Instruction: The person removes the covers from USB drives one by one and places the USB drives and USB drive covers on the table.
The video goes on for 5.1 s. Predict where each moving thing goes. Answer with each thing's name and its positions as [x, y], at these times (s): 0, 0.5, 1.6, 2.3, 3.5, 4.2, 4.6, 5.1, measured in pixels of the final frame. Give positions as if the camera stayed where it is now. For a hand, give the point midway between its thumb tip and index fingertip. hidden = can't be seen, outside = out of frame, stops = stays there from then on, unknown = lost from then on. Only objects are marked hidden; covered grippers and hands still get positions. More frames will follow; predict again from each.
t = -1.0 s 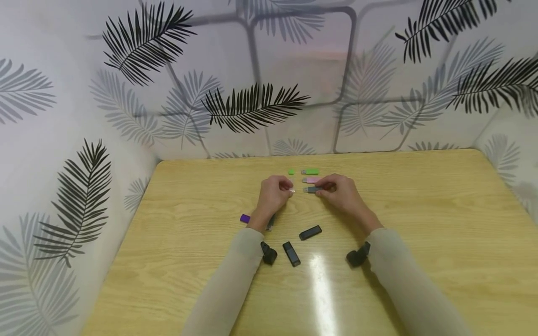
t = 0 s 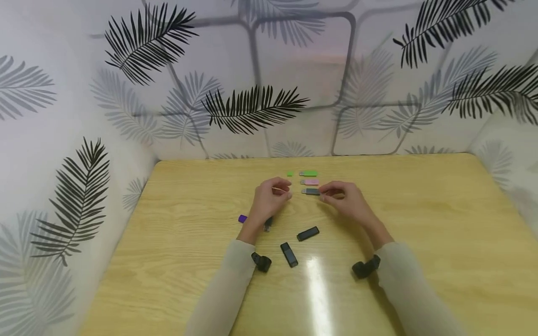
black USB drive: [306, 234] [306, 234] [307, 234] [309, 232] [313, 216] [311, 215] [310, 214] [306, 204]
black USB cover: [315, 231] [315, 231] [316, 229] [318, 230] [322, 211] [317, 204] [312, 204] [304, 195]
left hand: [291, 187] [287, 193] [298, 212] [304, 220] [307, 214] [308, 209] [307, 209] [302, 201]
right hand: [318, 192] [322, 200] [312, 226] [313, 226] [318, 209] [315, 204] [313, 204] [311, 206]

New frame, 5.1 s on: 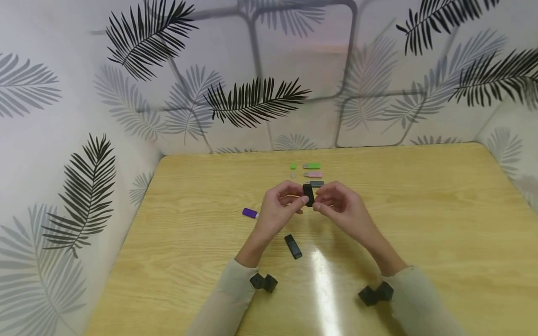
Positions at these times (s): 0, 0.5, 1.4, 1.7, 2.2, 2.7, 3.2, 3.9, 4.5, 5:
black USB drive: [309, 197] [309, 199] [316, 199] [318, 198] [319, 199] stops
black USB cover: [307, 188] [303, 189] [304, 196] [306, 197] stops

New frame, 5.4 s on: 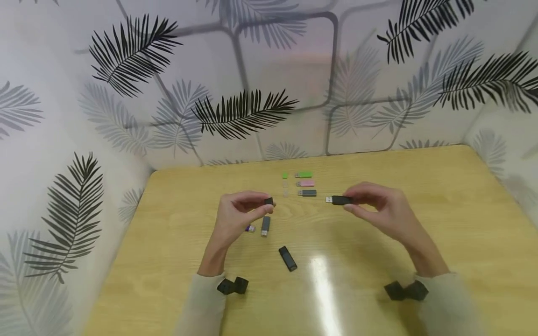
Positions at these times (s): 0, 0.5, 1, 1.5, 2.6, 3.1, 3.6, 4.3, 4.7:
black USB drive: [322, 204] [334, 198] [328, 196] [320, 201] [310, 200] stops
black USB cover: [286, 204] [274, 197] [276, 200] [279, 202] [287, 202] stops

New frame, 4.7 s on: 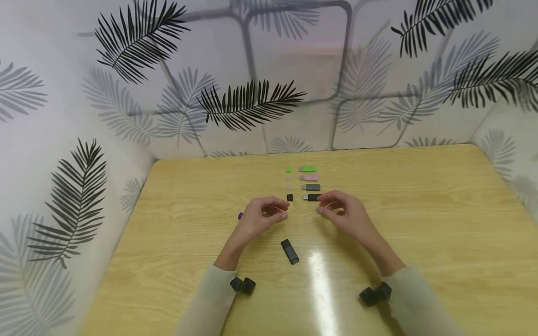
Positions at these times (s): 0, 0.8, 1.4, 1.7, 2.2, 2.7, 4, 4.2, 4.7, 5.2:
black USB drive: [292, 254] [291, 254] [300, 251] [305, 241] [310, 224] [314, 205] [315, 202] [315, 202] [336, 191] [332, 194]
black USB cover: [285, 244] [285, 243] [289, 247] [293, 240] [298, 223] [301, 204] [301, 201] [300, 201] [275, 193] [281, 193]
left hand: [287, 207] [289, 236] [293, 244] [296, 237] [301, 221] [303, 203] [302, 201] [301, 201] [277, 192] [284, 192]
right hand: [315, 202] [307, 219] [304, 231] [306, 234] [310, 221] [313, 205] [316, 202] [315, 203] [338, 194] [333, 193]

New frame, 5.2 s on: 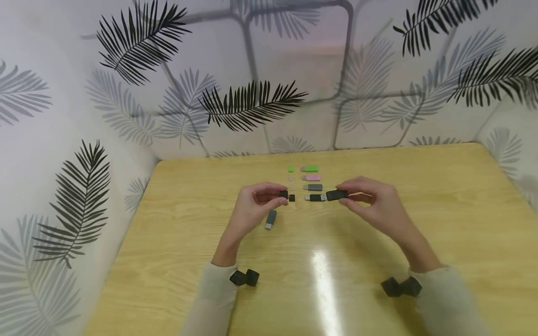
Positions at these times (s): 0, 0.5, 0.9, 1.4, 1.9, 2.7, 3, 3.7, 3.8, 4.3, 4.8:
black USB drive: [335, 195] [330, 194] [325, 197] [319, 201] [318, 207] [319, 209] stops
black USB cover: [283, 194] [290, 198] [290, 203] [291, 206] [292, 209] stops
left hand: [285, 193] [290, 198] [292, 202] [294, 203] [294, 205] [293, 206] [293, 207] [281, 204] [277, 205] [277, 214] [279, 207]
right hand: [335, 194] [331, 195] [327, 197] [323, 199] [319, 204] [320, 206] [320, 206] [323, 202] stops

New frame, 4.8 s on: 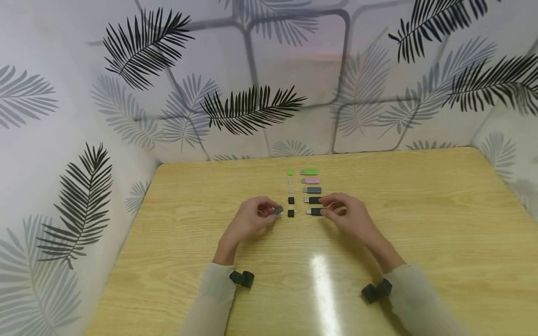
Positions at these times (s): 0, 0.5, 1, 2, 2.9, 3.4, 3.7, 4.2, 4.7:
gray USB drive: [277, 210] [284, 201] [287, 207] [310, 218] [310, 210] [313, 208] [315, 206] stops
clear USB cover: hidden hidden [298, 213] [316, 209] [303, 203] stops
left hand: [279, 209] [288, 199] [294, 202] [308, 208] [302, 199] [304, 203] stops
right hand: [318, 204] [312, 203] [306, 206] [313, 204] [311, 206] [314, 203] [312, 205] [314, 205] [316, 208]

